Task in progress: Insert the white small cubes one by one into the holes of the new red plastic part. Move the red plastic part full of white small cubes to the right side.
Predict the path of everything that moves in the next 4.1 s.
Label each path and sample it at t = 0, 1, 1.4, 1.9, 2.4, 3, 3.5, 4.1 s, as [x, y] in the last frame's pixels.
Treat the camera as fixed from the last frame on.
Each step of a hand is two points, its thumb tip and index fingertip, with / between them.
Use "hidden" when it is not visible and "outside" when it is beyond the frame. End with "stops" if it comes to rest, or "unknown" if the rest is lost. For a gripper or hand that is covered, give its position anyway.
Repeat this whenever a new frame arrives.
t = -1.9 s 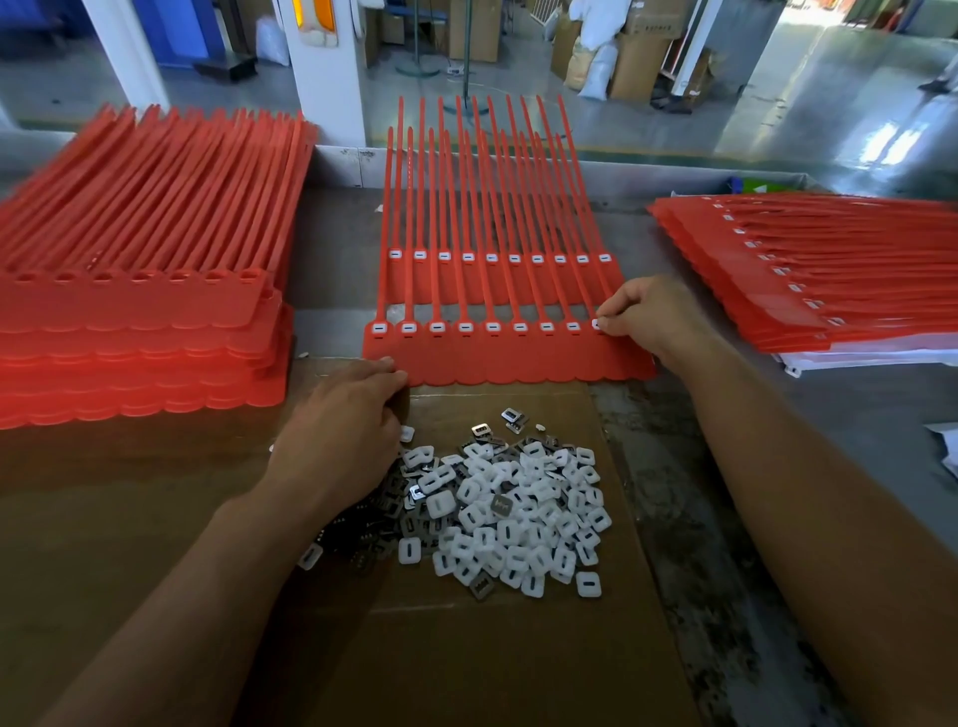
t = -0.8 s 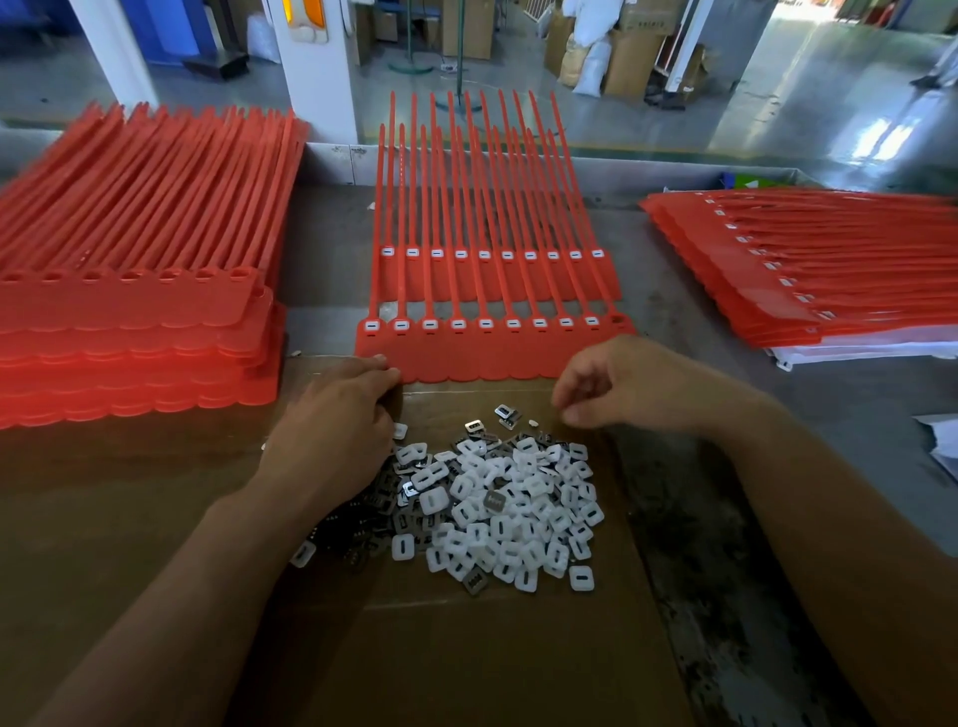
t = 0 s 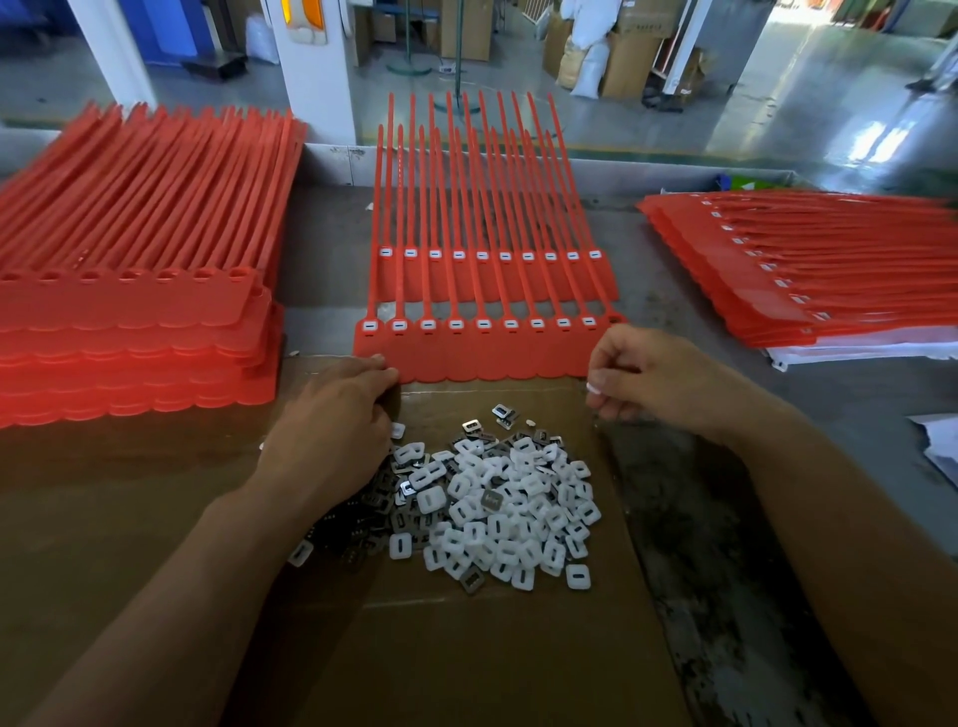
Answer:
red plastic seal strip: [495, 348] [495, 348] [495, 348] [495, 348] [495, 348] [498, 317] [499, 272] [499, 229]
small white cube insert: [594, 388] [613, 318] [611, 319] [613, 321] [614, 320] [613, 254] stops
right hand: [581, 378]/[589, 382] [610, 316]/[604, 306] [603, 319]/[602, 302] [609, 324]/[610, 309] [604, 325]/[614, 313] [613, 294]/[617, 263] [596, 272]/[598, 263] [576, 296]/[575, 299]

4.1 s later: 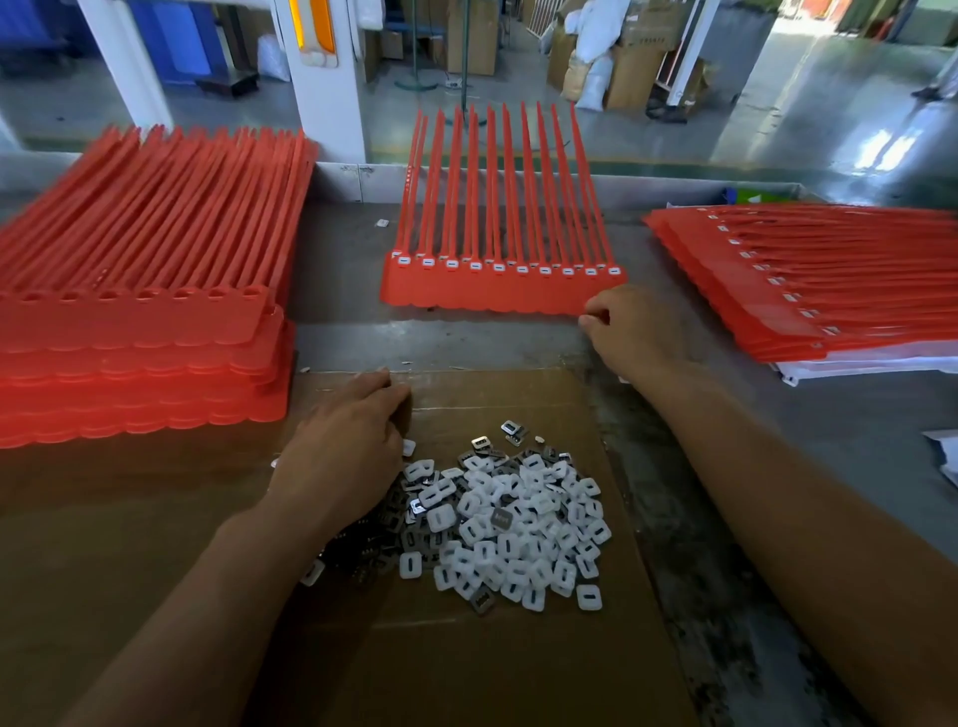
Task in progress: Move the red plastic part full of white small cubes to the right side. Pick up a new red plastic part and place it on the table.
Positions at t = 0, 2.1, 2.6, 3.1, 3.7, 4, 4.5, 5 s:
red plastic seal strip: [120, 316] [255, 283] [505, 318] [512, 347] [516, 362] [524, 366] [493, 365] [493, 365]
small metal clip: hidden hidden hidden hidden hidden [508, 428] [508, 430] [484, 393]
right hand: [582, 311]/[582, 314] [477, 318]/[475, 301] [642, 355]/[647, 346] [633, 383]/[634, 372] [637, 367]/[643, 354] [636, 367]/[643, 346] [493, 412]/[500, 411] [475, 395]/[475, 389]

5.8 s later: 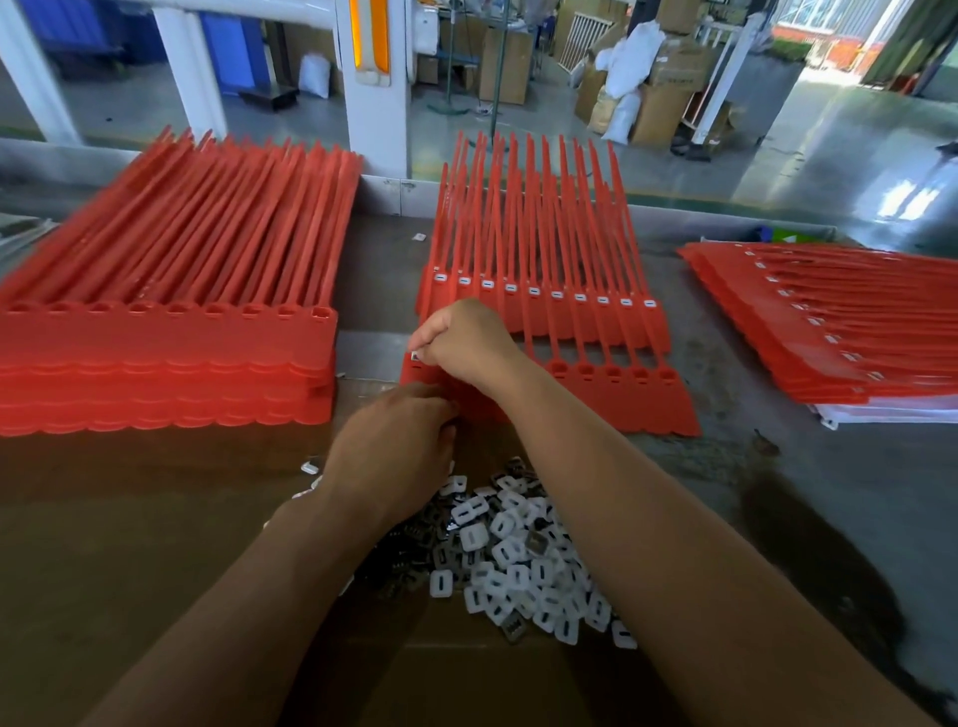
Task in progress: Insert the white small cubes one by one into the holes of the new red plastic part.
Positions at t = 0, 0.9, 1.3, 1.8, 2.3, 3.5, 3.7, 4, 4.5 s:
small white cube insert: hidden hidden hidden [496, 479] [470, 354] [441, 346] [424, 354] [418, 350] [415, 355]
right hand: [424, 347]/[405, 347] [431, 356]/[421, 341] [487, 454]/[481, 449] [480, 468]/[485, 464] [467, 353]/[460, 350] [440, 341]/[433, 340] [424, 349]/[417, 347] [421, 343]/[414, 346] [420, 336]/[416, 340]

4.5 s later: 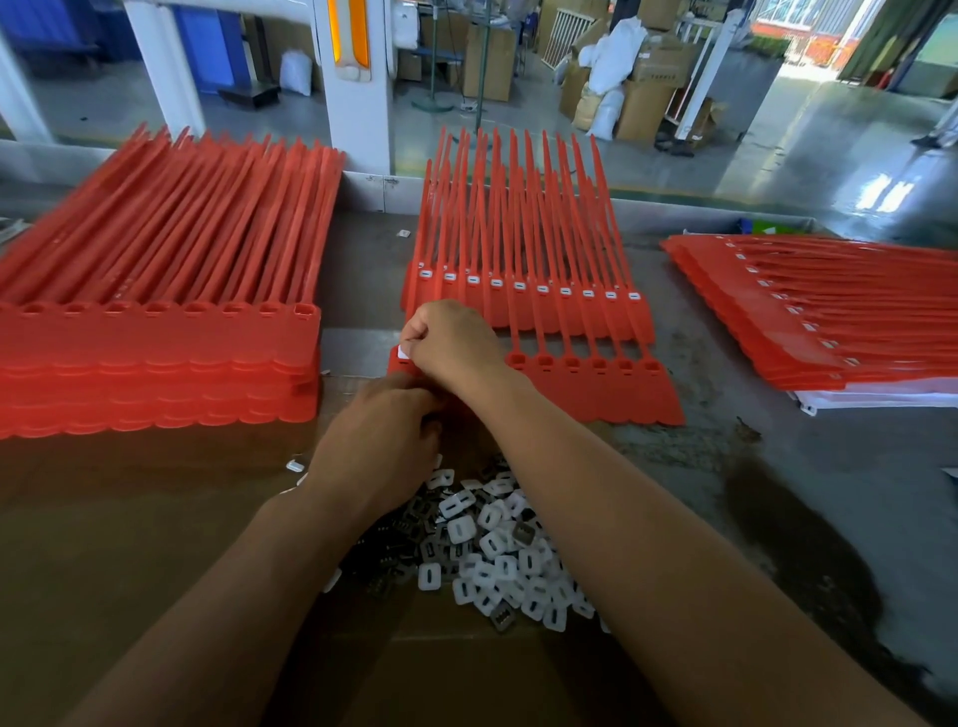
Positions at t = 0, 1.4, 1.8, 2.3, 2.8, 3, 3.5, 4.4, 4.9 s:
small metal clip: hidden [500, 454] [499, 457] [467, 387] [430, 352] stops
left hand: [432, 412]/[452, 390] [394, 407]/[442, 382] [389, 408]/[435, 379] [398, 402]/[436, 381] [405, 405]/[441, 380] [411, 404]/[444, 375] [412, 405]/[442, 390] [413, 408]/[443, 386] [413, 404]/[441, 378]
right hand: [407, 333]/[404, 337] [442, 442]/[433, 433] [486, 458]/[485, 451] [464, 387]/[459, 386] [434, 339]/[431, 352] [431, 339]/[432, 344] [429, 350]/[425, 344] [433, 339]/[431, 339] [490, 445]/[475, 439]

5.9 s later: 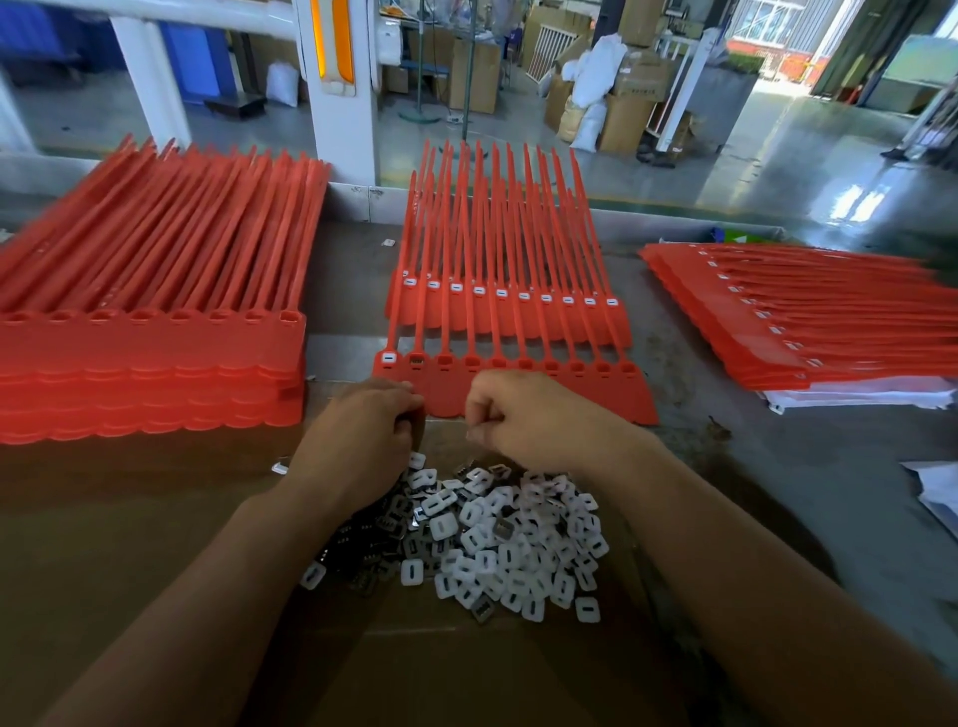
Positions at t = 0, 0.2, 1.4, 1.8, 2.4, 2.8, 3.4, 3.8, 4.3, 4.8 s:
small metal clip: [470, 430] [467, 368] [445, 358] stops
small metal clip: hidden hidden hidden [512, 454] [507, 457] [499, 421] [471, 358] stops
right hand: [473, 429]/[465, 434] [466, 357]/[451, 355] [445, 348]/[440, 347] [454, 346]/[447, 346] [494, 452]/[505, 445] [494, 423]/[496, 421] [475, 350]/[469, 365] [473, 352]/[466, 364] [481, 350]/[477, 353] [494, 346]/[492, 345]

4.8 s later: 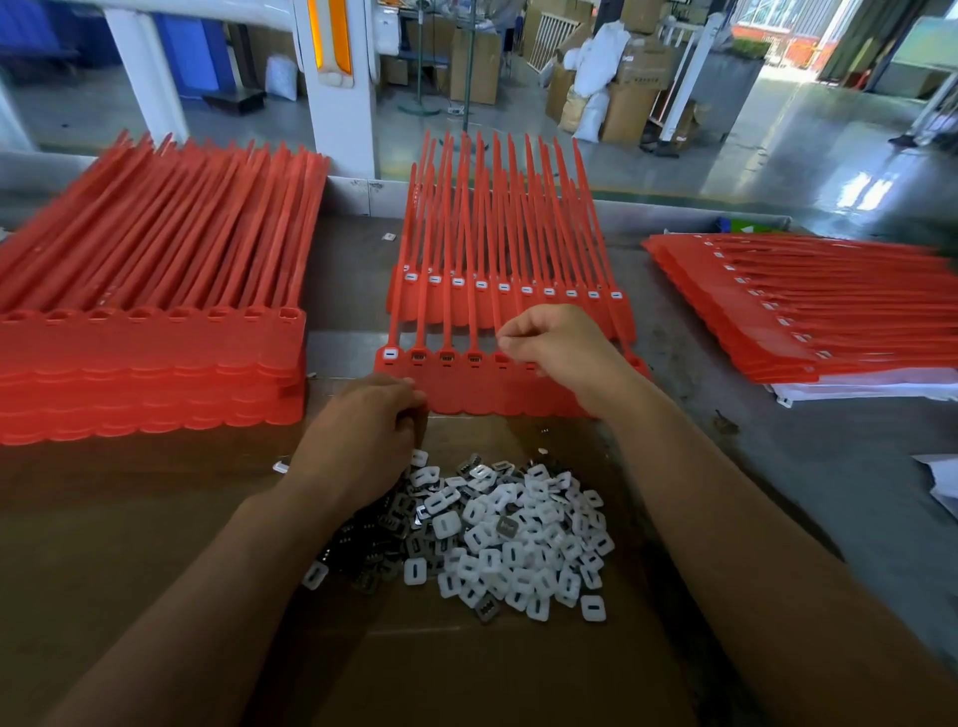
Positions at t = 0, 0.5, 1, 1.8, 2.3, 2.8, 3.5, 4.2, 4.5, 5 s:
small metal clip: [545, 429] [543, 430] [543, 434] [500, 354] stops
small metal clip: hidden hidden hidden hidden hidden hidden [530, 455] [539, 440] [535, 439] [539, 426]
right hand: [496, 342]/[494, 341] [535, 425]/[526, 420] [535, 428]/[543, 428] [503, 347]/[494, 359] [502, 352]/[498, 351] [496, 371]/[496, 363] [523, 457]/[519, 451] [529, 433]/[517, 439] [523, 436]/[529, 441] [530, 431]/[525, 431]

